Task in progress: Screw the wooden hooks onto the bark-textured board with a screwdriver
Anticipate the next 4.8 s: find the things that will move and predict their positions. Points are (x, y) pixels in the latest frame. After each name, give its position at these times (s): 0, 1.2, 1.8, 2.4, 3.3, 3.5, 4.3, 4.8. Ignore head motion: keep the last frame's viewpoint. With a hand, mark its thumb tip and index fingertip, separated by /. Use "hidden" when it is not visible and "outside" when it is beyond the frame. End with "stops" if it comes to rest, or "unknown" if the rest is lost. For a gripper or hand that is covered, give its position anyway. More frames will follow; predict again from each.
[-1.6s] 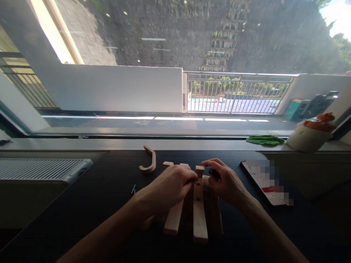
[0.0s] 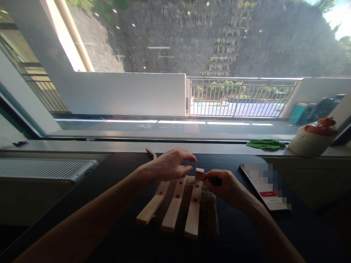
black-handled screwdriver: (214, 180) (202, 188) (200, 188) (201, 187) (203, 186) (203, 186) (221, 157) (198, 163)
left hand: (193, 169)/(198, 163) (190, 172)/(197, 170) (192, 171)/(197, 169) (189, 171)/(195, 166) (192, 182)/(194, 188) stops
right hand: (206, 183)/(202, 183) (198, 187)/(190, 184) (198, 189)/(188, 185) (198, 187)/(190, 182) (201, 187)/(191, 182) (200, 187)/(192, 185) (216, 142)/(211, 152) (192, 150)/(196, 159)

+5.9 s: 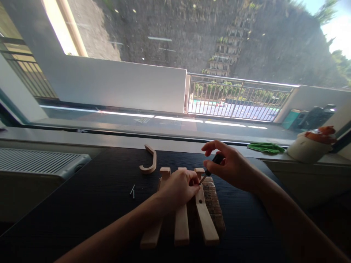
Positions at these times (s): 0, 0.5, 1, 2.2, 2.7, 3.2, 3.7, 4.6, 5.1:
black-handled screwdriver: (211, 167) (205, 169) (203, 167) (206, 168) (201, 169) (203, 168) stops
right hand: (206, 163)/(202, 152) (204, 165)/(202, 168) (206, 167)/(202, 167) (208, 172)/(208, 163) (206, 170)/(203, 164) (207, 167)/(205, 161) (204, 168)/(206, 165) (206, 171)/(210, 168) (205, 171)/(209, 168)

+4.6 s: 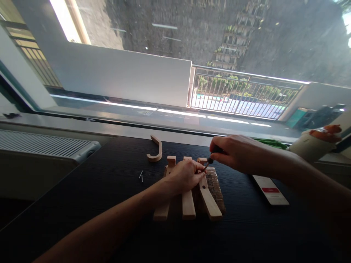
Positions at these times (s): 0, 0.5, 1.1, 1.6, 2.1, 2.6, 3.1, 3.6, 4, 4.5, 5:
right hand: (212, 158)/(215, 156) (212, 158)/(215, 156) (211, 150)/(216, 157) (210, 154)/(210, 156) (205, 155)/(210, 154) (210, 159)/(215, 159) (212, 158)/(215, 160) (214, 159)/(214, 157) (214, 160)/(212, 154) (210, 155)/(215, 152) (206, 154)/(215, 153)

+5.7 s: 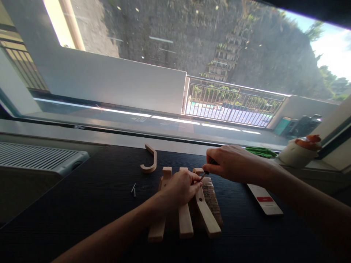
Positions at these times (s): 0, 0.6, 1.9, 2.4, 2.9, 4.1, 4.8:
left hand: (203, 183)/(203, 187) (196, 180)/(200, 187) (196, 184)/(194, 192) (197, 182)/(201, 182) (195, 171)/(194, 171) (200, 172)/(203, 172) (202, 186)/(199, 192)

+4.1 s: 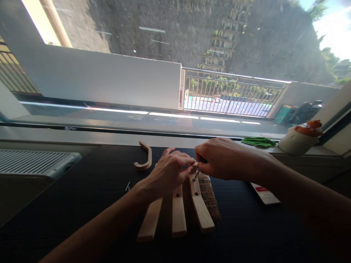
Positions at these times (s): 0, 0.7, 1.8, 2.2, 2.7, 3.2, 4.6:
left hand: (192, 167)/(196, 167) (196, 182)/(192, 188) (194, 179)/(196, 182) (194, 179)/(196, 185) (195, 178)/(196, 182) (194, 179)/(197, 184) (196, 179)/(199, 181)
right hand: (200, 166)/(204, 166) (199, 168)/(200, 164) (201, 163)/(199, 156) (193, 158)/(203, 158) (199, 159)/(205, 159) (195, 161)/(202, 157) (198, 158)/(209, 159)

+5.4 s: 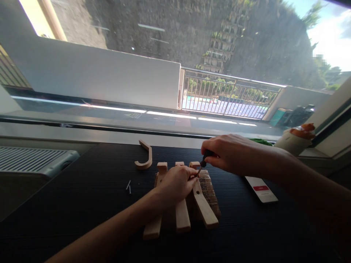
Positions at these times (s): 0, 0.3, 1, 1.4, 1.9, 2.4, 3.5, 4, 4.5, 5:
right hand: (207, 160)/(205, 156) (202, 160)/(208, 157) (213, 165)/(207, 159) (204, 163)/(212, 158) (197, 154)/(209, 159) (201, 158)/(210, 161) (202, 165)/(205, 159) (210, 168)/(205, 160) (202, 165)/(202, 158) (203, 164)/(201, 156)

